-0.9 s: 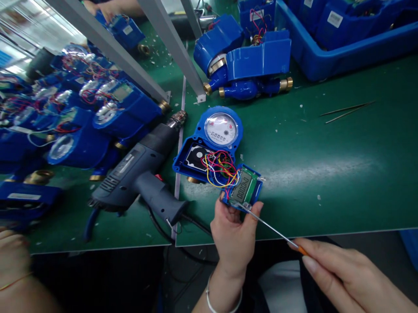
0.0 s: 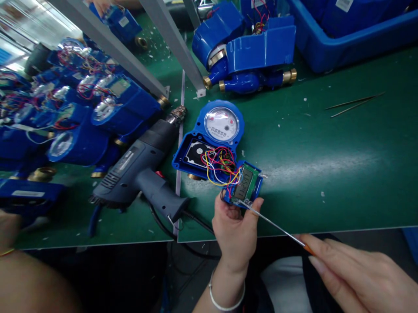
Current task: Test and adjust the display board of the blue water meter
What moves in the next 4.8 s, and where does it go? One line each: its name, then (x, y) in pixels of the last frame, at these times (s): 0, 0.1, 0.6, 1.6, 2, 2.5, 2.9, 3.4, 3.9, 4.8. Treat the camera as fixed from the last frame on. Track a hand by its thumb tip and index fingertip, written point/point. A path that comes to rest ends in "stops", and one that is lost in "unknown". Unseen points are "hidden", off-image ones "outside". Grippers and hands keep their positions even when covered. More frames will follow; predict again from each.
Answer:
orange and black screwdriver: (299, 243) (299, 242) (283, 234) (284, 234) (289, 241) (278, 241) (268, 243) (271, 241) (274, 235) (281, 180)
LCD display board in blue holder: (246, 185) (247, 185) (239, 183) (240, 185) (239, 187) (239, 186) (239, 188) (237, 189) (238, 187) (241, 195)
right hand: (327, 268)/(300, 246) (323, 265)/(297, 246) (302, 252)/(283, 238) (305, 255)/(287, 235) (310, 262)/(290, 244) (298, 261)/(280, 244) (286, 263)/(268, 245) (282, 259)/(264, 249) (283, 241)/(271, 248) (259, 225)/(276, 189)

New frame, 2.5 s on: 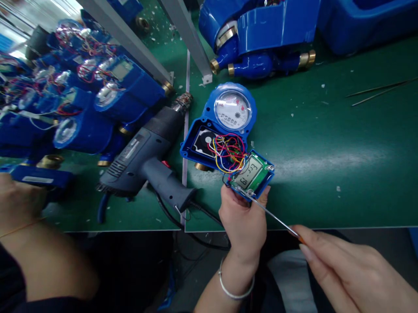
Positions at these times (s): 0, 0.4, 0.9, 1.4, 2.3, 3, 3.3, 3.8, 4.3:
orange and black screwdriver: (294, 234) (283, 235) (287, 232) (290, 227) (300, 169) (294, 143) (293, 147) (284, 154) (281, 161)
LCD display board in blue holder: (253, 175) (253, 176) (253, 176) (254, 174) (259, 181) (265, 162) (267, 164) (269, 166) (268, 170)
left hand: (267, 188)/(247, 179) (268, 188)/(245, 182) (271, 188)/(247, 178) (271, 188)/(247, 179) (278, 195)/(249, 180) (238, 192)/(239, 182) (240, 191)/(244, 183) (238, 192)/(248, 186) (237, 190)/(241, 188)
right hand: (316, 255)/(294, 237) (302, 256)/(280, 237) (296, 252)/(276, 241) (299, 233)/(283, 240) (272, 216)/(293, 179) (271, 193)/(285, 149) (273, 192)/(288, 150) (274, 191)/(286, 156) (274, 193)/(286, 160)

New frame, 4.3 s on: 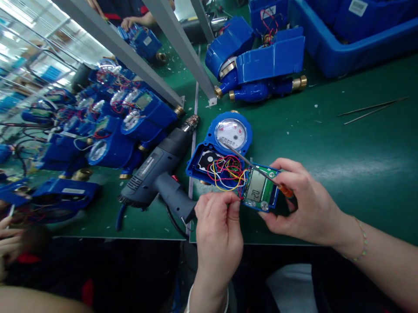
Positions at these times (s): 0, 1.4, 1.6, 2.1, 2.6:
orange and black screwdriver: (272, 181) (277, 165) (273, 169) (263, 184) (290, 144)
LCD display board in blue holder: (261, 189) (264, 184) (258, 189) (251, 200) (251, 206)
left hand: (235, 206)/(239, 205) (231, 219)/(230, 204) (219, 210)/(257, 191) (199, 221)/(248, 178) (241, 222)/(243, 181)
right hand: (268, 210)/(275, 182) (268, 210)/(288, 171) (265, 214)/(283, 172) (260, 229)/(272, 179) (269, 179)/(275, 153)

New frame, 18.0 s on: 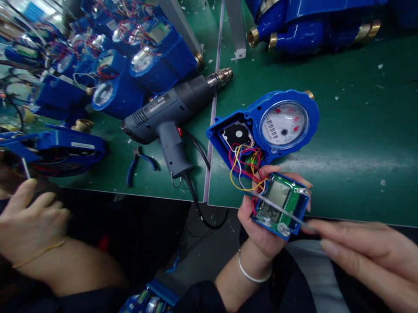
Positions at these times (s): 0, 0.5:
LCD display board in blue holder: (281, 205) (275, 199)
left hand: (242, 193)/(276, 172) (233, 191)/(274, 170)

